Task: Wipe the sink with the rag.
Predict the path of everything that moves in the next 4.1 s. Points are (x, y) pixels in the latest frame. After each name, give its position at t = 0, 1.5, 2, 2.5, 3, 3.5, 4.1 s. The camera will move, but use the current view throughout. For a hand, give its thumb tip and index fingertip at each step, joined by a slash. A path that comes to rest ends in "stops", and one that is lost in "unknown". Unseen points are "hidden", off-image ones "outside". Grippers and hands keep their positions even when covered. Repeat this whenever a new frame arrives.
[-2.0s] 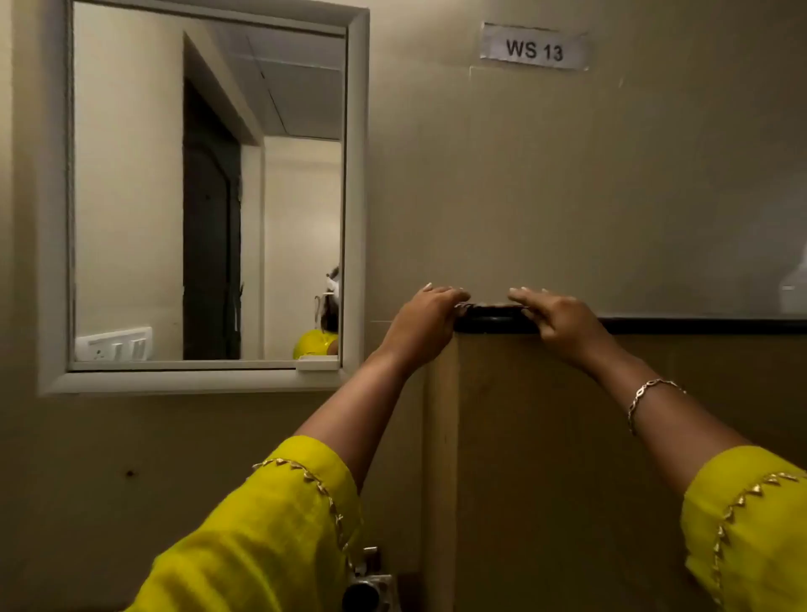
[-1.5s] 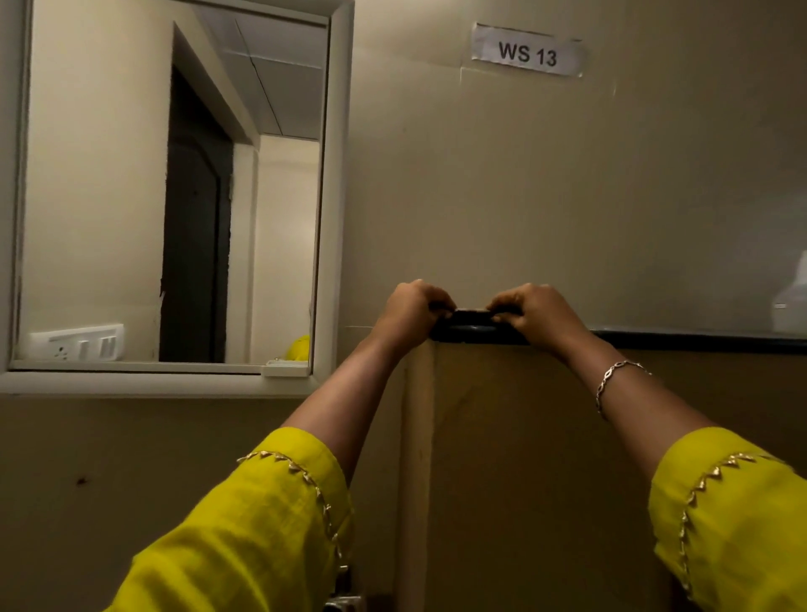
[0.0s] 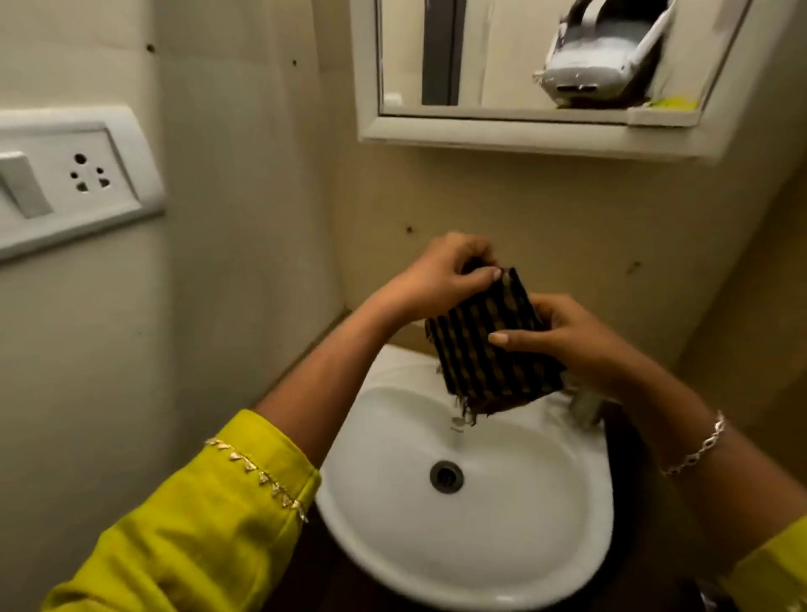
dark striped rag: (494, 343) (436, 385) (447, 399) (442, 390) (440, 385) (385, 365) (435, 375)
left hand: (496, 270)/(499, 279) (333, 457)/(320, 419) (333, 443)/(316, 408) (333, 441)/(316, 406) (333, 438)/(315, 404) (341, 457)/(321, 419) (333, 439)/(317, 405)
right hand: (491, 337)/(480, 319) (408, 422)/(422, 385) (418, 412)/(433, 389) (412, 403)/(435, 386) (410, 385)/(433, 379) (353, 364)/(365, 353) (410, 377)/(426, 369)

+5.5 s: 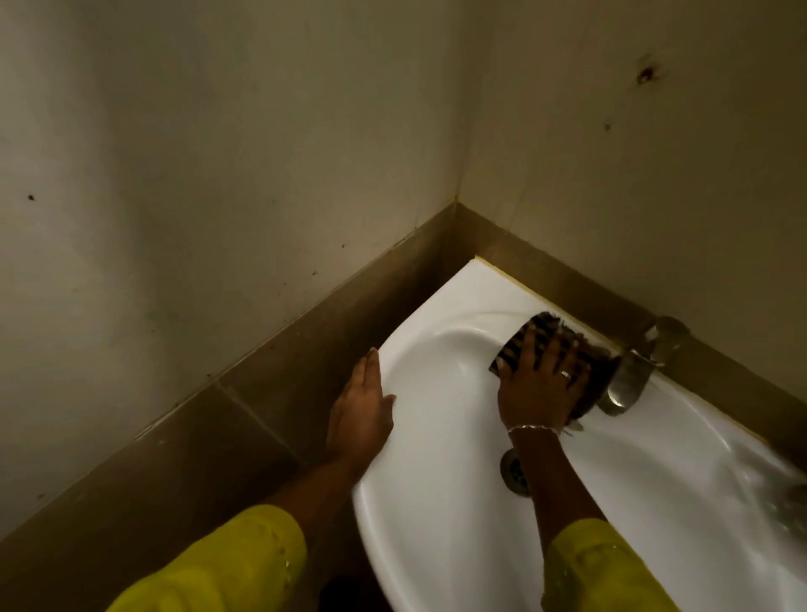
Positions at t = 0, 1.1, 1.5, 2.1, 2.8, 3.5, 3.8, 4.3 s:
dark striped rag: (552, 361) (390, 372) (384, 436) outside outside outside outside (775, 562)
left hand: (391, 386)/(368, 340) (317, 364)/(347, 368) (354, 383)/(374, 387) (461, 571)/(447, 487) (493, 583)/(452, 538) (503, 575)/(443, 539) (508, 592)/(444, 538) (507, 589)/(449, 541)
right hand: (501, 372)/(536, 336) (360, 360)/(403, 315) (353, 413)/(377, 371) (408, 610)/(409, 550) outside outside outside/(778, 590) (724, 597)/(754, 569)

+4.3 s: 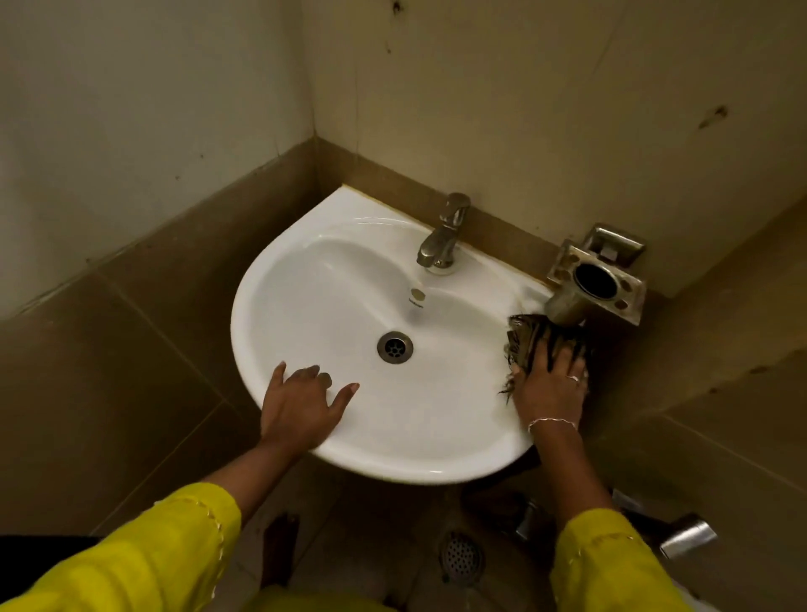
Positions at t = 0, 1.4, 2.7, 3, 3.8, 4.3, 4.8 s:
dark striped rag: (545, 352) (451, 289) (277, 283) (278, 290) (333, 408) (405, 445) (512, 386)
left hand: (353, 386)/(325, 387) (345, 387)/(322, 378) (317, 378)/(298, 327) (308, 384)/(289, 325) unknown
right hand: (515, 381)/(538, 364) (420, 318)/(428, 284) (279, 284)/(271, 262) (262, 282)/(259, 263) (313, 419)/(301, 406) (408, 469)/(394, 463) (500, 413)/(493, 419)

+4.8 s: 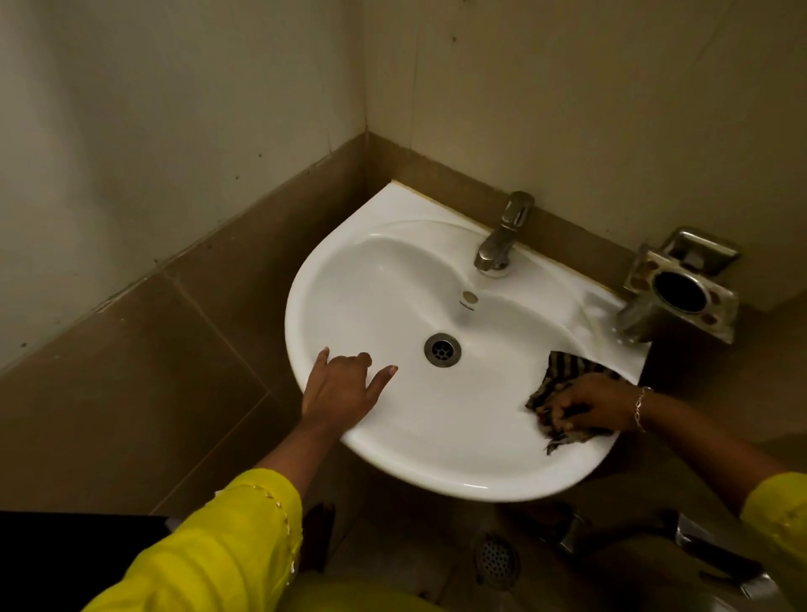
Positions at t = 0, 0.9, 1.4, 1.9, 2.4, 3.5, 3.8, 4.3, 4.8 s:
dark striped rag: (574, 399) (478, 293) (554, 374) (436, 433) (337, 317) (435, 284) (388, 286) (336, 307) (370, 396)
left hand: (398, 369)/(366, 364) (392, 368)/(369, 370) (389, 361)/(368, 352) (338, 322)/(329, 315) (324, 317)/(314, 288) (332, 315)/(319, 292) stops
right hand: (560, 427)/(551, 432) (523, 318)/(491, 313) (543, 406)/(512, 384) (439, 452)/(402, 421) (311, 337)/(324, 308) (443, 322)/(426, 296) (377, 321)/(370, 284) (308, 317)/(315, 290) (356, 405)/(352, 372)

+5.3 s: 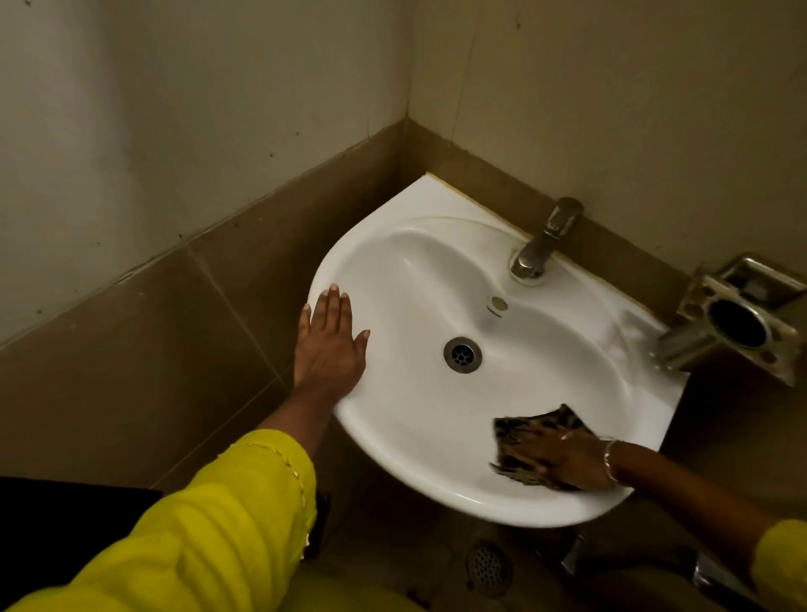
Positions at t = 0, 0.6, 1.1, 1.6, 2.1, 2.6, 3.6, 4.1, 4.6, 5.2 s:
dark striped rag: (542, 447) (520, 323) (554, 364) (478, 437) (377, 325) (444, 284) (372, 349) (514, 445) (510, 341) (534, 369)
left hand: (368, 327)/(341, 290) (339, 335)/(337, 281) (344, 335)/(338, 286) (341, 335)/(338, 287) (356, 321)/(340, 305) (354, 321)/(338, 305) (361, 318)/(339, 296) stops
right hand: (524, 439)/(501, 407) (557, 362)/(526, 337) (538, 381)/(542, 382) (456, 445)/(440, 404) (355, 330)/(359, 298) (451, 304)/(442, 288) (334, 371)/(349, 329) (501, 463)/(471, 437) (503, 346)/(508, 339) (524, 404)/(517, 390)

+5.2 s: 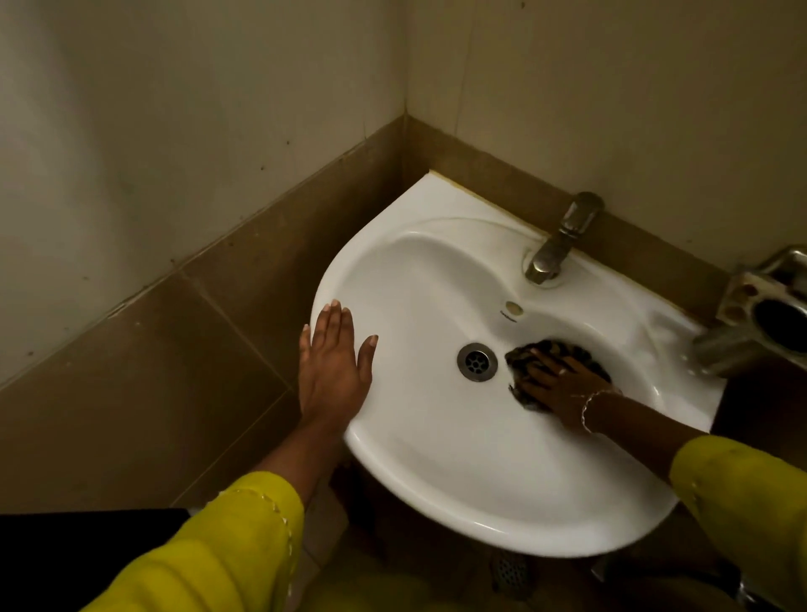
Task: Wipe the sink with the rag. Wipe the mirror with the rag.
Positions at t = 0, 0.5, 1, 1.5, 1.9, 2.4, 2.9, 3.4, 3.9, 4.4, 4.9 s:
dark striped rag: (555, 374) (463, 429) (414, 328) (455, 320) (486, 345) (530, 381) (494, 378) (477, 306) (522, 342) (517, 398) (440, 364)
left hand: (372, 335)/(343, 306) (374, 328)/(345, 310) (371, 327)/(346, 313) (370, 328)/(346, 313) (368, 332)/(344, 308) (368, 333)/(344, 311) (366, 334)/(345, 319) (366, 333)/(346, 319) (364, 336)/(344, 320) (365, 336)/(343, 317) (364, 333)/(346, 324)
right hand: (546, 412)/(537, 396) (446, 448)/(427, 402) (407, 377)/(379, 317) (439, 355)/(429, 329) unknown

